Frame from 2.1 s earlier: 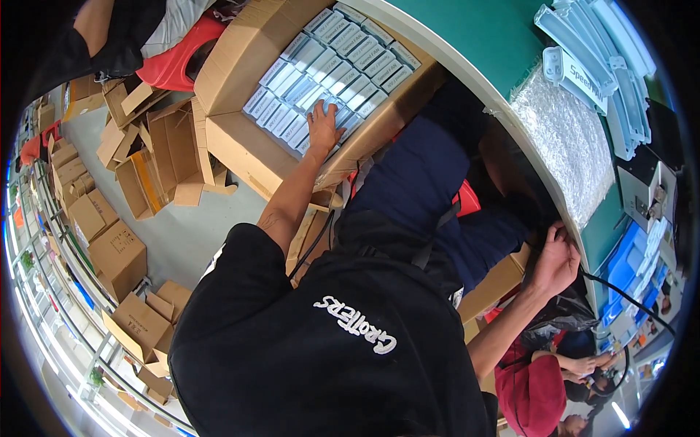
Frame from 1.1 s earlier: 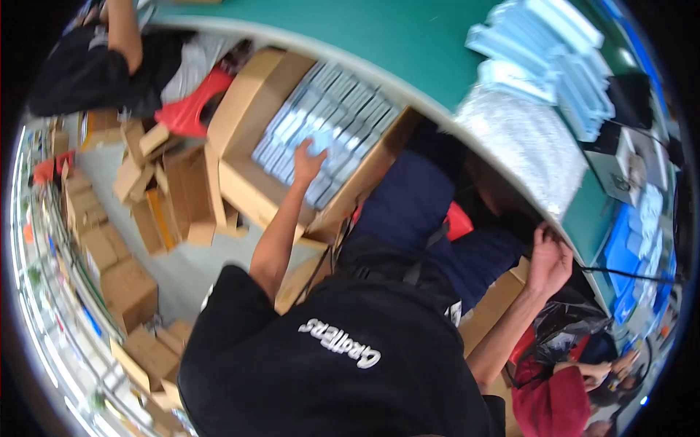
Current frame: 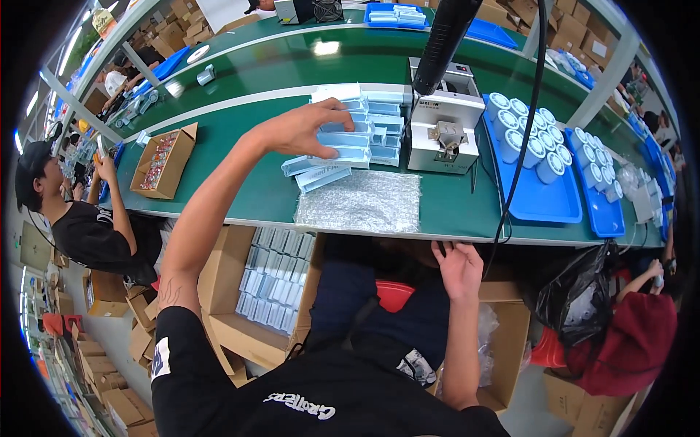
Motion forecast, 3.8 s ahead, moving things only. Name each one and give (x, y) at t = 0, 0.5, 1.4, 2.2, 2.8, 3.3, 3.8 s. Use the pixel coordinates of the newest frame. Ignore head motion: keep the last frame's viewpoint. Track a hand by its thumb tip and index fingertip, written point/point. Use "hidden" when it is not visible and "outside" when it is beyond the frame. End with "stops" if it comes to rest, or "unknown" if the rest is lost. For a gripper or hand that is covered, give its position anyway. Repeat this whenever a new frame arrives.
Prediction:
bunch of light blue plastic casings: (343, 144) (349, 152) (348, 180) stops
left hand: (333, 155)/(345, 133) (335, 165)/(342, 128) (242, 262)/(237, 255) (319, 301)/(318, 297) (269, 288)/(257, 280) (265, 286)/(255, 279) (258, 280)/(249, 277)
right hand: (460, 245)/(460, 226) (460, 245)/(461, 228) (497, 221)/(486, 203) (519, 221)/(506, 204) (525, 222)/(513, 205) stops

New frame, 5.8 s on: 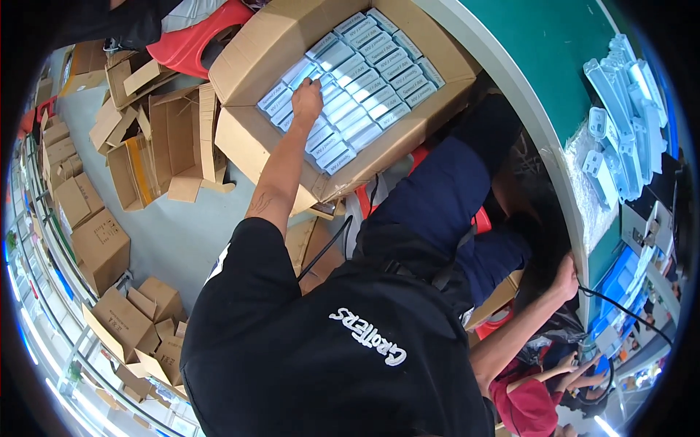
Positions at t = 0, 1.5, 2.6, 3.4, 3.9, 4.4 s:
bunch of light blue plastic casings: (306, 80) (306, 79) hidden (649, 126) (647, 124) (671, 164)
right hand: (579, 264)/(587, 249) (573, 262)/(583, 245) (517, 217)/(515, 208) (508, 198)/(501, 191) (508, 197)/(500, 192) (515, 202)/(507, 194)

